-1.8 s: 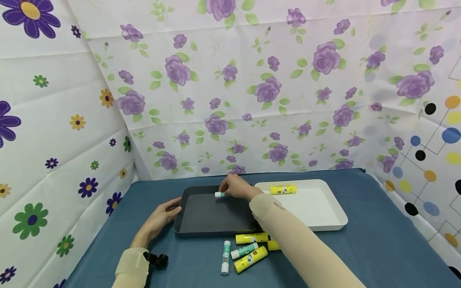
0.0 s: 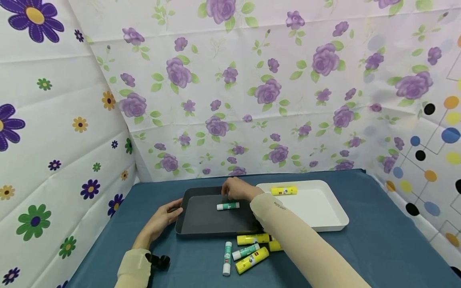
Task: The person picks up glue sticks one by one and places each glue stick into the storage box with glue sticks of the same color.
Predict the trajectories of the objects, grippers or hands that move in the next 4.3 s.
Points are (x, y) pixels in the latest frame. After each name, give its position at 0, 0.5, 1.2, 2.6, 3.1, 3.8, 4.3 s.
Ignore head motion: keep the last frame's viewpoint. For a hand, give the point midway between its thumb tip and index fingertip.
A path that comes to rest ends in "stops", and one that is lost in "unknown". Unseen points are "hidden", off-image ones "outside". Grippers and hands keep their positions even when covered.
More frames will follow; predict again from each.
yellow glue stick: (277, 246) (277, 246) (277, 246) (277, 246) (277, 246) (277, 246) (288, 248)
right hand: (224, 194) (226, 191) (245, 198) (277, 232) (280, 236) (281, 240) (279, 243)

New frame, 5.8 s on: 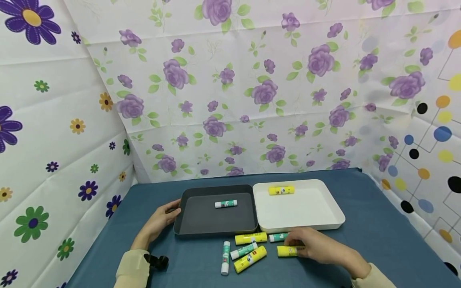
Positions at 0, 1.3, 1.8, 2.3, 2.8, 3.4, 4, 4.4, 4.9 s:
yellow glue stick: (292, 251) (292, 247) (294, 229) (293, 215) (294, 210) (294, 202) (292, 197) (290, 195) (289, 193)
right hand: (284, 248) (284, 243) (288, 226) (288, 212) (289, 208) (289, 200) (286, 194) (284, 194) (283, 191)

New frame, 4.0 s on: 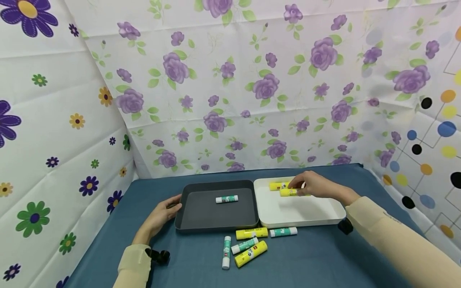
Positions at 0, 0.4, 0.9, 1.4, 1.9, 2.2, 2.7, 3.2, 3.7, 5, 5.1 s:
right hand: (287, 190) (285, 189) (284, 186) (283, 186) (280, 188) (281, 188) (282, 188) (282, 188) (282, 185) (272, 199) (271, 200)

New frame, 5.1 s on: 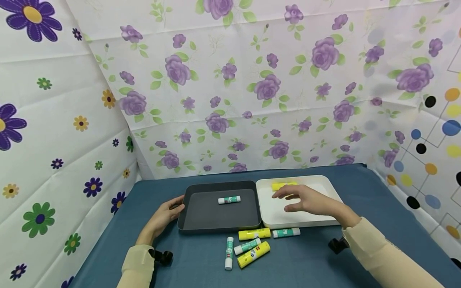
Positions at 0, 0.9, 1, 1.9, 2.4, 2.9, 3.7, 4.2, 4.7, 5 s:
right hand: (274, 201) (259, 222) (257, 225) (250, 240) (249, 244) (248, 249) (248, 253) stops

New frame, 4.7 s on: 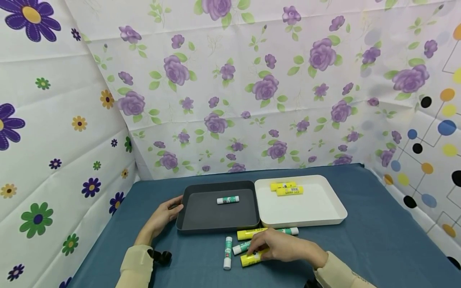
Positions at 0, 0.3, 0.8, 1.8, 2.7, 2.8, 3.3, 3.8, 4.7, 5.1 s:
yellow glue stick: (256, 257) (257, 257) (257, 257) (261, 246) (270, 227) (272, 224) (281, 210) (289, 201) (293, 194) (293, 194)
right hand: (249, 254) (250, 254) (250, 254) (254, 242) (263, 224) (265, 221) (276, 208) (284, 198) (288, 191) (287, 190)

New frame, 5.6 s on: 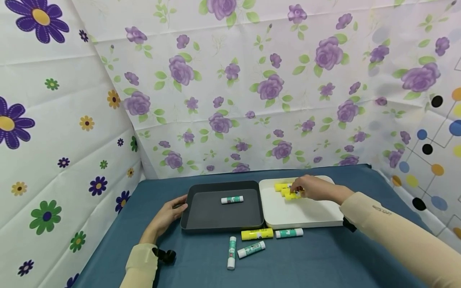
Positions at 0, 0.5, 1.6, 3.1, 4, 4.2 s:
right hand: (291, 192) (290, 194) (291, 191) (283, 188) (269, 203) (266, 209)

